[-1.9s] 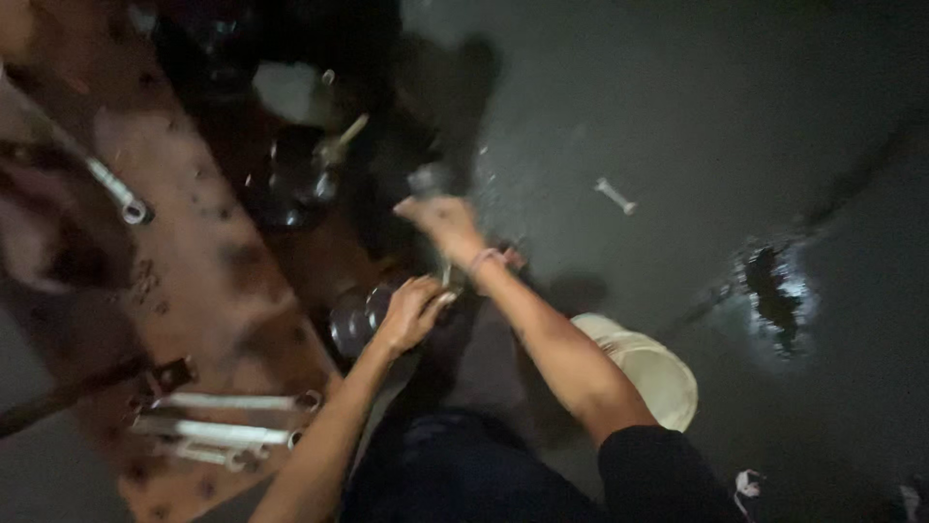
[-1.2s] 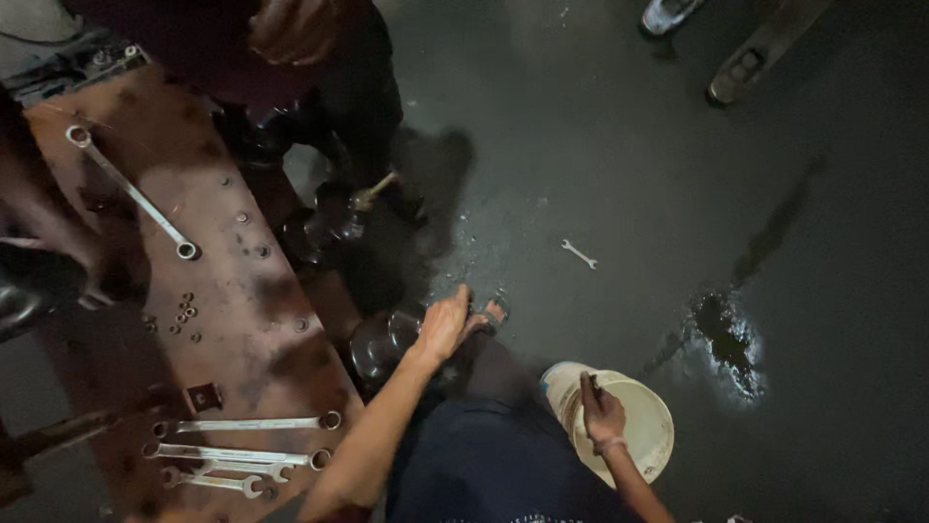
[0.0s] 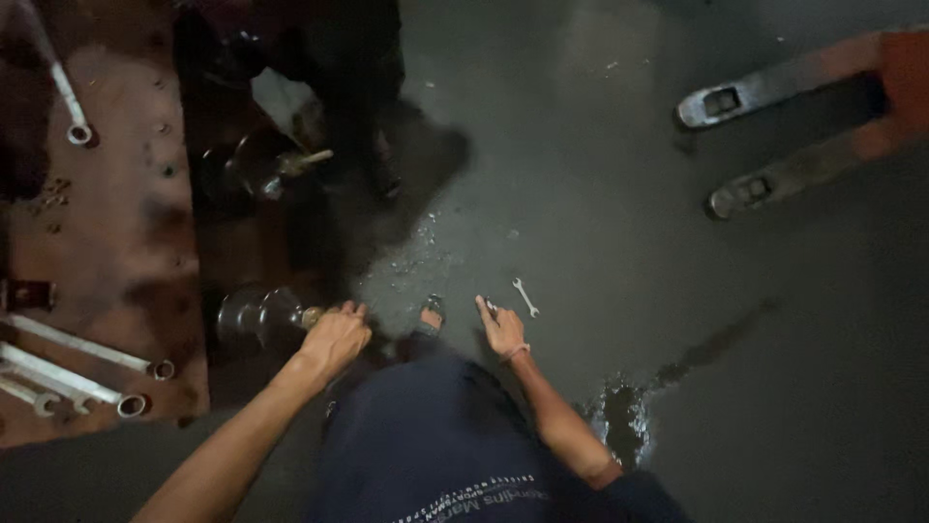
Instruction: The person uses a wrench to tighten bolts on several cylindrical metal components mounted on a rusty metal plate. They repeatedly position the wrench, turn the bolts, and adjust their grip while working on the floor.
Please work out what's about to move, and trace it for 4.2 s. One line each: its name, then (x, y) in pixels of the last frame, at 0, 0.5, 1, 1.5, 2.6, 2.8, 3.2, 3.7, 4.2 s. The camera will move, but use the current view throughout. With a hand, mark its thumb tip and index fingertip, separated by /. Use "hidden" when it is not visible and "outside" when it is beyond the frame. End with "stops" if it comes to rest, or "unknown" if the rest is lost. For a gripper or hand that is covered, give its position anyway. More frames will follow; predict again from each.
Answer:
open-ended steel wrench: (492, 309) (508, 313) (474, 292) (463, 295) (378, 275) (377, 273) (441, 252) (524, 271) (509, 283)
tarnished metal bushing cap: (311, 318) (311, 318) (311, 318) (311, 318) (320, 321) (335, 314) (362, 310) (285, 253) hidden
left hand: (362, 334)/(354, 337) (382, 314)/(368, 319) (376, 310)/(374, 282) (381, 300)/(376, 301) (310, 306)/(329, 302) (321, 297)/(339, 293) (355, 297)/(363, 295) (315, 233)/(317, 232) (67, 222)/(3, 220)
right hand: (476, 294)/(484, 312) (490, 292)/(501, 313) (451, 273)/(467, 292) (440, 278)/(456, 296) (361, 238)/(370, 257) (356, 241)/(368, 262) (427, 219)/(440, 239) (505, 242)/(505, 233) (492, 248)/(496, 269)

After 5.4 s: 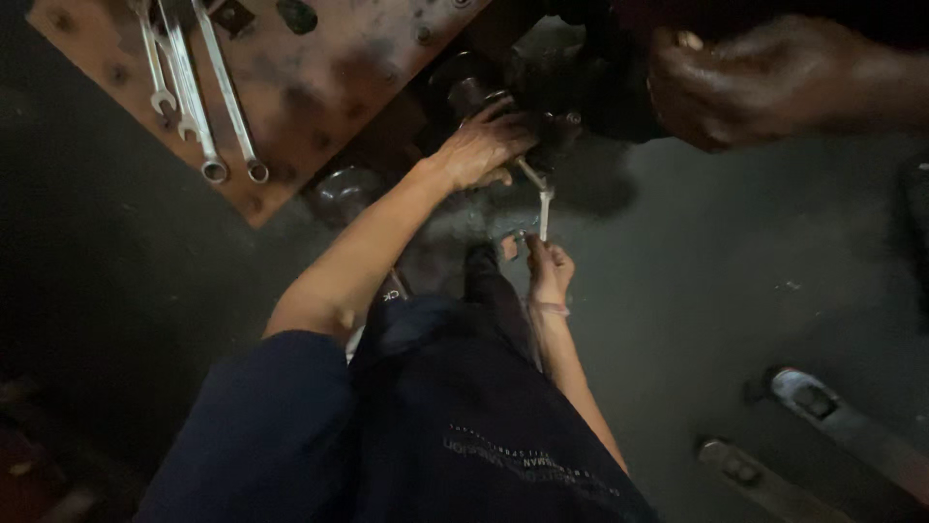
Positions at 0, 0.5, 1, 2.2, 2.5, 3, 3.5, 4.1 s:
open-ended steel wrench: (544, 221) (511, 217) (512, 208) (536, 154) (543, 145) (484, 237) (512, 288) (580, 196)
small brass nut: hidden hidden (532, 165) (506, 170) (518, 174) hidden hidden hidden
left hand: (504, 184)/(535, 142) (514, 203)/(539, 159) (528, 192)/(541, 156) (509, 185)/(518, 156) (517, 184)/(527, 154) (511, 168)/(532, 155) (519, 176)/(537, 142) (521, 181)/(550, 151)
right hand: (533, 239)/(540, 260) (507, 237)/(503, 235) (488, 205)/(492, 222) (591, 84)/(579, 75) (584, 73)/(575, 91) (458, 232)/(466, 236) (548, 288)/(521, 295) (615, 178)/(578, 194)

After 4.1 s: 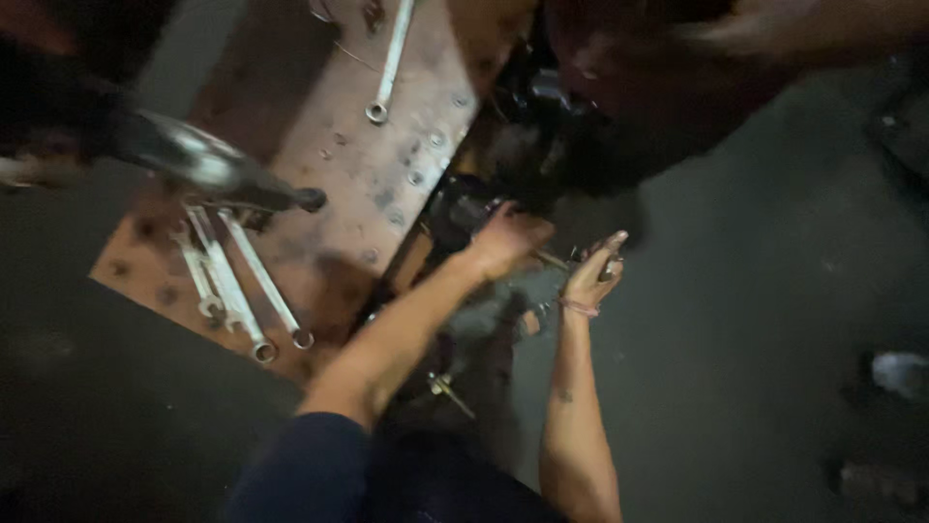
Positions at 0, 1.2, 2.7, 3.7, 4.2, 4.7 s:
open-ended steel wrench: (595, 261) (573, 244) (562, 246) (577, 320) (571, 328) (571, 336)
left hand: (534, 266)/(550, 232) (529, 260)/(535, 243) (517, 262)/(526, 235) (539, 259)/(540, 239) (550, 272)/(557, 248) (557, 283)/(556, 251)
right hand: (620, 236)/(592, 261) (584, 215)/(561, 239) (586, 214)/(563, 219) (600, 289)/(573, 309) (595, 310)/(559, 321) (600, 311)/(581, 331)

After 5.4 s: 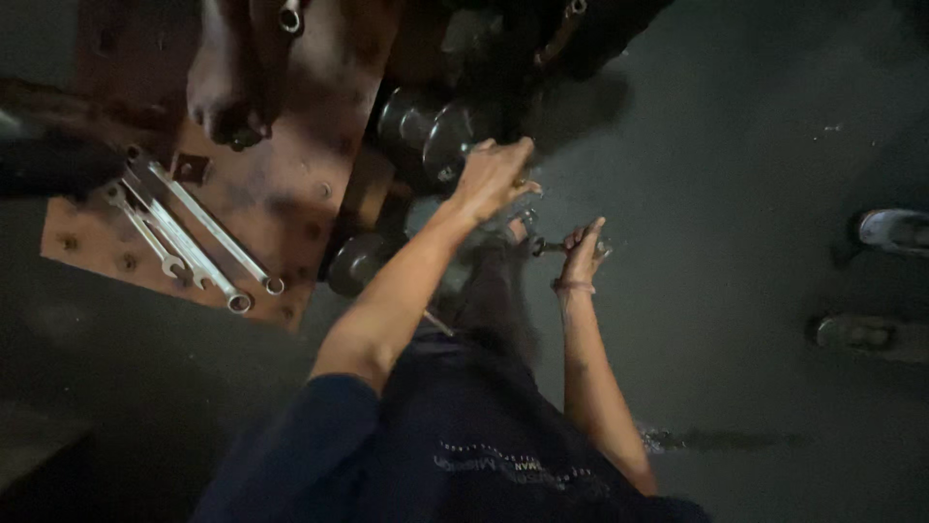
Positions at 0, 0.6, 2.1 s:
open-ended steel wrench: (569, 247) (559, 247) (587, 234)
small brass nut: (520, 182) (509, 171) (491, 210)
left hand: (528, 196)/(523, 157) (508, 222)/(503, 197) (505, 205)/(504, 204)
right hand: (604, 218)/(585, 240) (576, 218)/(562, 247) (611, 192)/(602, 226)

